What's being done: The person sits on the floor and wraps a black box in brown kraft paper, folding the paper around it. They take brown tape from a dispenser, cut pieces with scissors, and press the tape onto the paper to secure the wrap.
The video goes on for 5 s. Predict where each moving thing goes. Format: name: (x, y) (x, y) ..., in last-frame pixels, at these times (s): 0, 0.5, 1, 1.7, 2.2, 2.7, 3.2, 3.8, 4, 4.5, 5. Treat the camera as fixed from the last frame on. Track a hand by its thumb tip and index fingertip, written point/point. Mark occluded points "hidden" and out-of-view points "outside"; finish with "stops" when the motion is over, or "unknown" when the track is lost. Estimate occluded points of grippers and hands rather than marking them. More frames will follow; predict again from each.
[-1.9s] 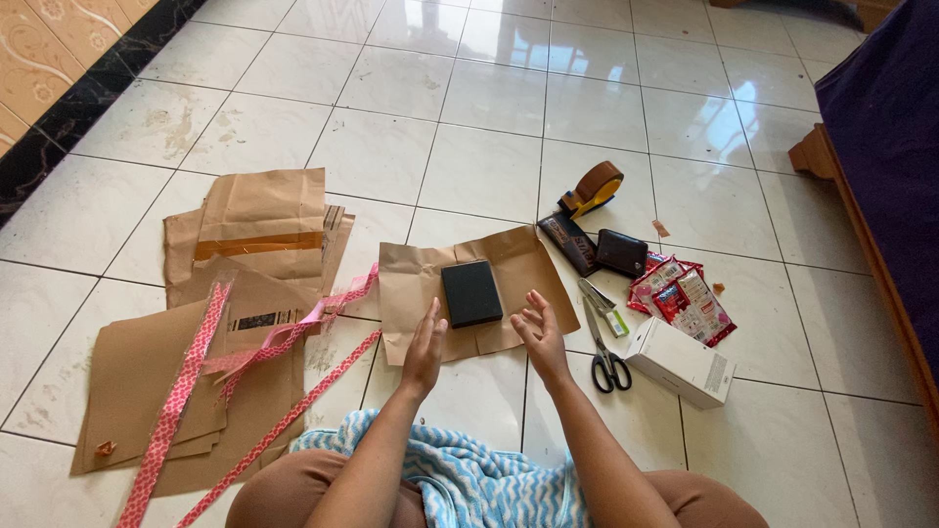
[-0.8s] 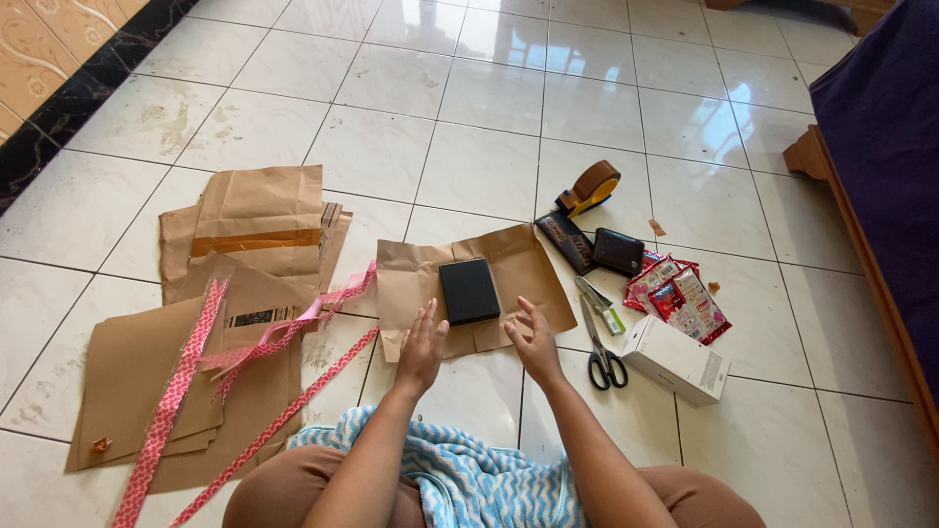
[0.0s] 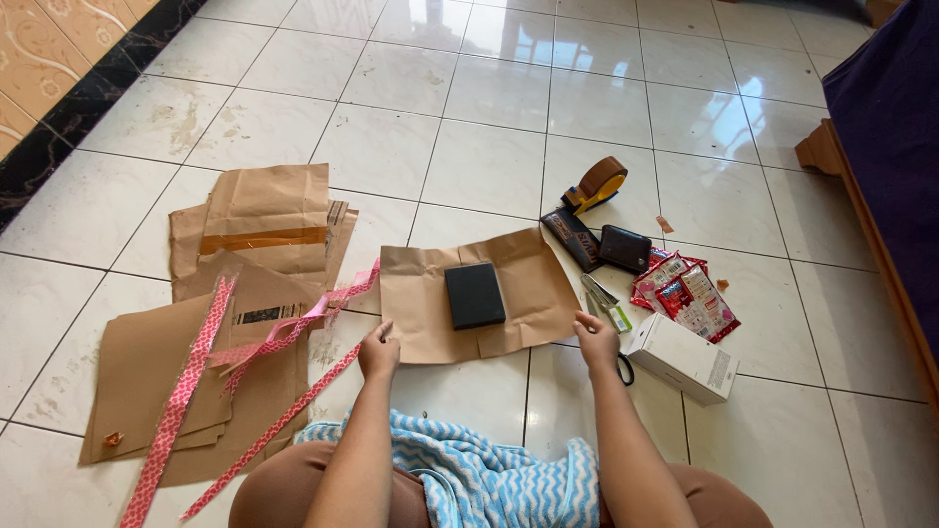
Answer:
brown kraft wrapping sheet: (477, 299) (479, 332) (480, 331) (509, 330) stops
flat black box: (474, 295) (478, 328) (476, 327) (490, 319) hidden hidden hidden hidden hidden hidden hidden
left hand: (393, 332)/(391, 309) (394, 364)/(387, 351) (400, 345)/(371, 335) (474, 334)/(473, 321) (475, 350)/(476, 323) (485, 367)/(485, 331) (468, 349)/(478, 318) (476, 305)/(447, 271) (473, 322)/(445, 288) (470, 368)/(447, 335) (470, 349)/(446, 322)
right hand: (572, 320)/(577, 307) (582, 366)/(585, 356) (475, 367)/(474, 343) (485, 361)/(477, 341) (494, 343)/(486, 322) (497, 354)/(492, 321) (497, 362)/(483, 325) (485, 360)/(485, 327) (485, 361)/(484, 327) (484, 359)/(484, 325) (487, 351)/(482, 322)

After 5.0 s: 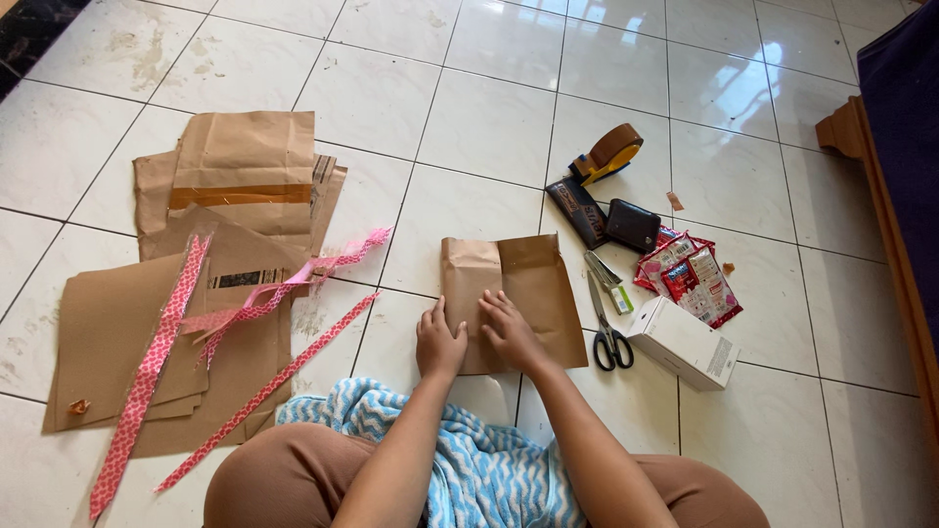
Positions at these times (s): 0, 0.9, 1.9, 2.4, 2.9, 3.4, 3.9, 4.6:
brown kraft wrapping sheet: (509, 304) (508, 304) (508, 304) (504, 304) (486, 301) (470, 303) stops
left hand: (464, 324)/(440, 295) (475, 330)/(449, 294) (494, 327)/(491, 297) (495, 329)/(492, 296) (496, 306)/(492, 297) (475, 279)/(475, 286) (464, 284)/(457, 282) (446, 289)/(436, 292)
right hand: (482, 327)/(478, 296) (494, 325)/(499, 290) (501, 322)/(505, 287) (555, 312)/(581, 293) (521, 298)/(521, 295) (466, 318)/(465, 315) (481, 328)/(484, 295) (476, 328)/(495, 286)

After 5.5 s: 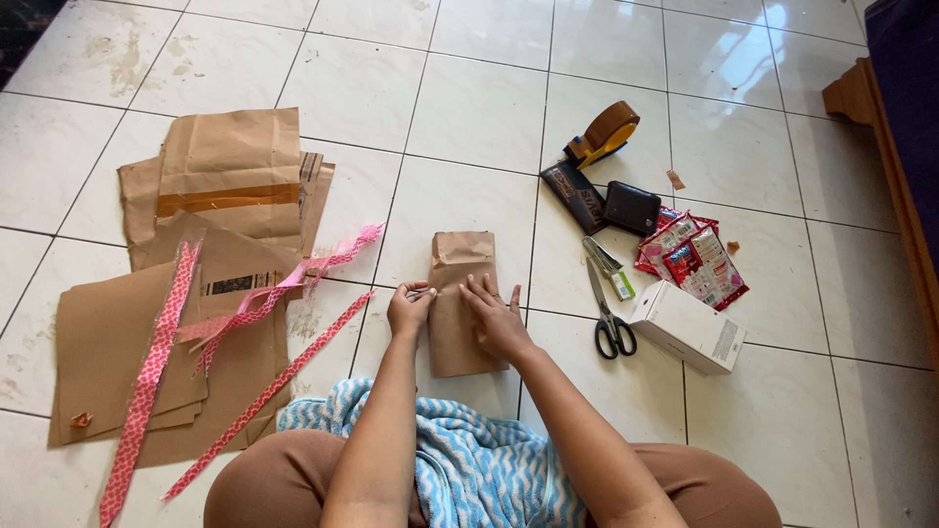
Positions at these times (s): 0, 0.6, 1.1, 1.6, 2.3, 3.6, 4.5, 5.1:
left hand: (438, 285)/(426, 279) (438, 290)/(438, 278) (448, 294)/(447, 268) (443, 293)/(450, 266) (444, 297)/(449, 263) (475, 287)/(466, 284) (483, 295)/(485, 275) (486, 294)/(479, 275)
right hand: (480, 328)/(459, 288) (480, 326)/(449, 298) (472, 326)/(452, 293) (470, 288)/(486, 251) (496, 338)/(497, 302) (472, 306)/(485, 292) (492, 300)/(490, 298) (492, 300)/(488, 294)

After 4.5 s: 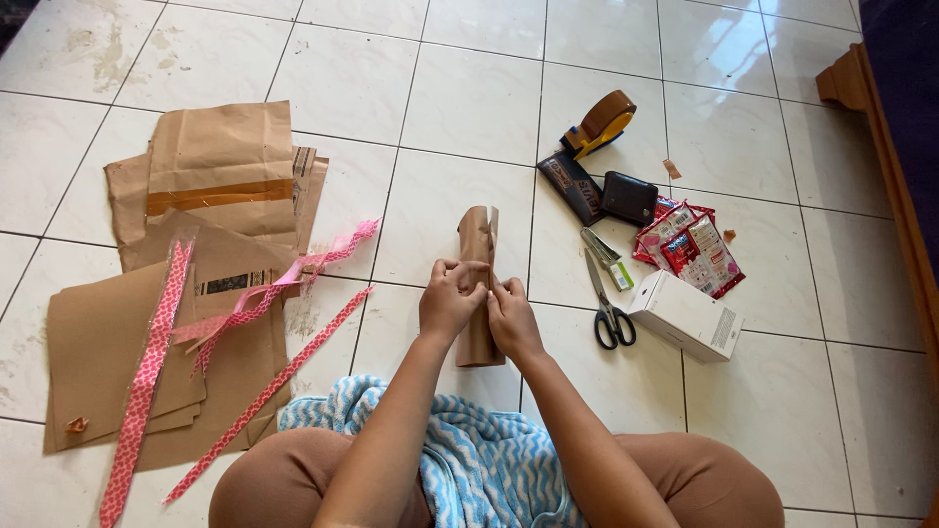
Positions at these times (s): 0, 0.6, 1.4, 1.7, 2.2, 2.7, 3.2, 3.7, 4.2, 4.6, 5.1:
left hand: (483, 288)/(484, 269) (486, 288)/(478, 269) (475, 267)/(467, 271) (475, 267)/(466, 270) (476, 267)/(466, 268) (478, 268)/(467, 267) (477, 269)/(471, 268) (483, 270)/(481, 265) (485, 270)/(484, 263) (484, 269)/(487, 256) (482, 272)/(483, 245)
right hand: (491, 293)/(489, 291) (491, 293)/(487, 288) (469, 314)/(473, 302) (479, 326)/(477, 292) (490, 344)/(490, 318) (495, 331)/(498, 324) (502, 342)/(507, 338) (500, 335)/(513, 322) (509, 335)/(508, 334) (524, 318)/(519, 305) (495, 328)/(485, 293)

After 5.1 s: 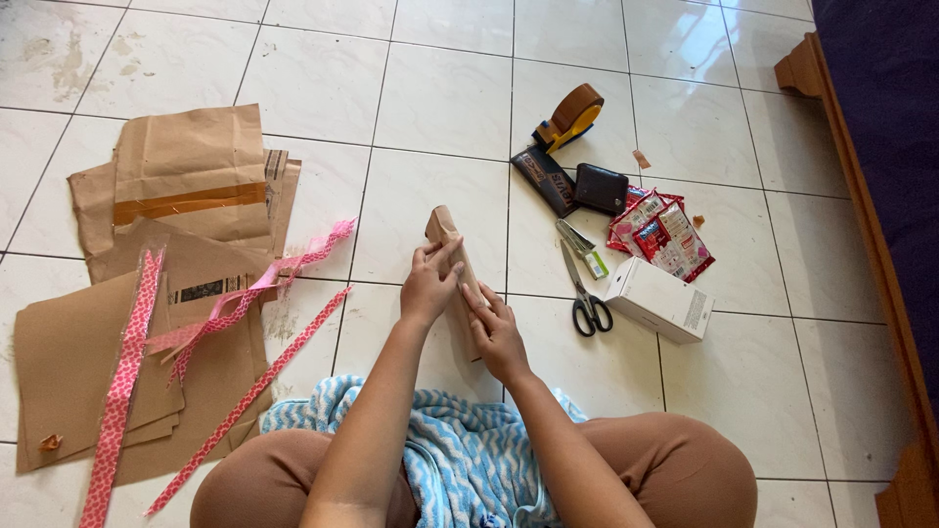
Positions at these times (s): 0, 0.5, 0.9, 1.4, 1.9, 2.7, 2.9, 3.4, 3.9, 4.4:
small metal stapler: (575, 238) (575, 238) (575, 238) (575, 238) (569, 233) (529, 333) (511, 352) (516, 382) (504, 374) (506, 377)
left hand: (460, 266)/(459, 240) (459, 265)/(451, 229) (462, 264)/(462, 247) (472, 288)/(466, 262) (469, 291)/(465, 264) (471, 287)/(476, 272) stops
right hand: (475, 321)/(464, 287) (475, 323)/(463, 293) (485, 311)/(483, 291) (479, 309)/(479, 292) (565, 242)/(572, 224) (537, 347)/(525, 349) (515, 367)/(502, 349) (528, 370)/(504, 376) (510, 362)/(498, 371) (512, 364)/(499, 376)

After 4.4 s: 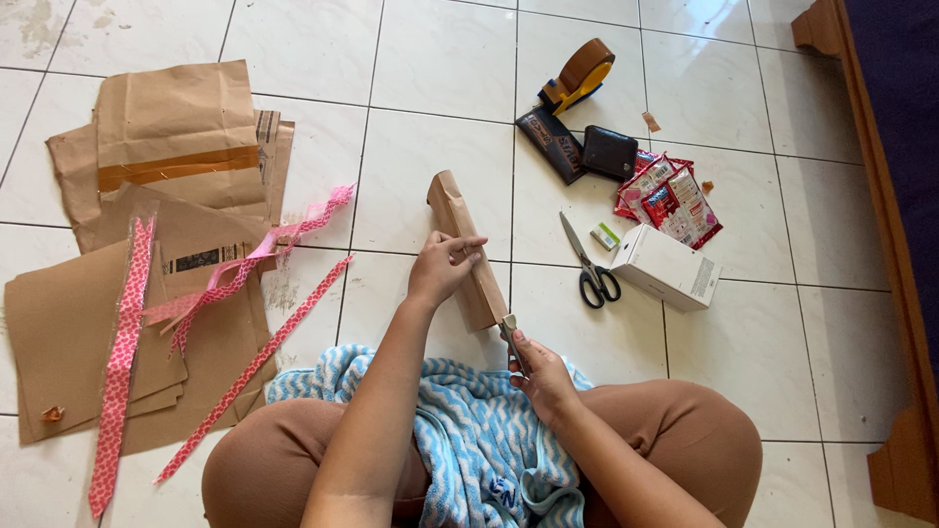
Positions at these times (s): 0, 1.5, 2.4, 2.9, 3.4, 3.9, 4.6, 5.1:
small metal stapler: (515, 345) (537, 276) (527, 269) (527, 269) (527, 269) (527, 269) (520, 359) (507, 345)
left hand: (479, 257)/(484, 240) (474, 253)/(456, 215) (469, 247)/(450, 219) (465, 252)/(449, 218) (464, 252)/(470, 221) stops
right hand: (518, 332)/(504, 344) (530, 277)/(539, 278) (475, 256)/(474, 225) (471, 258)/(469, 224) (467, 263)/(471, 225) (504, 248)/(512, 229) (521, 353)/(515, 361) (517, 331)/(501, 346)

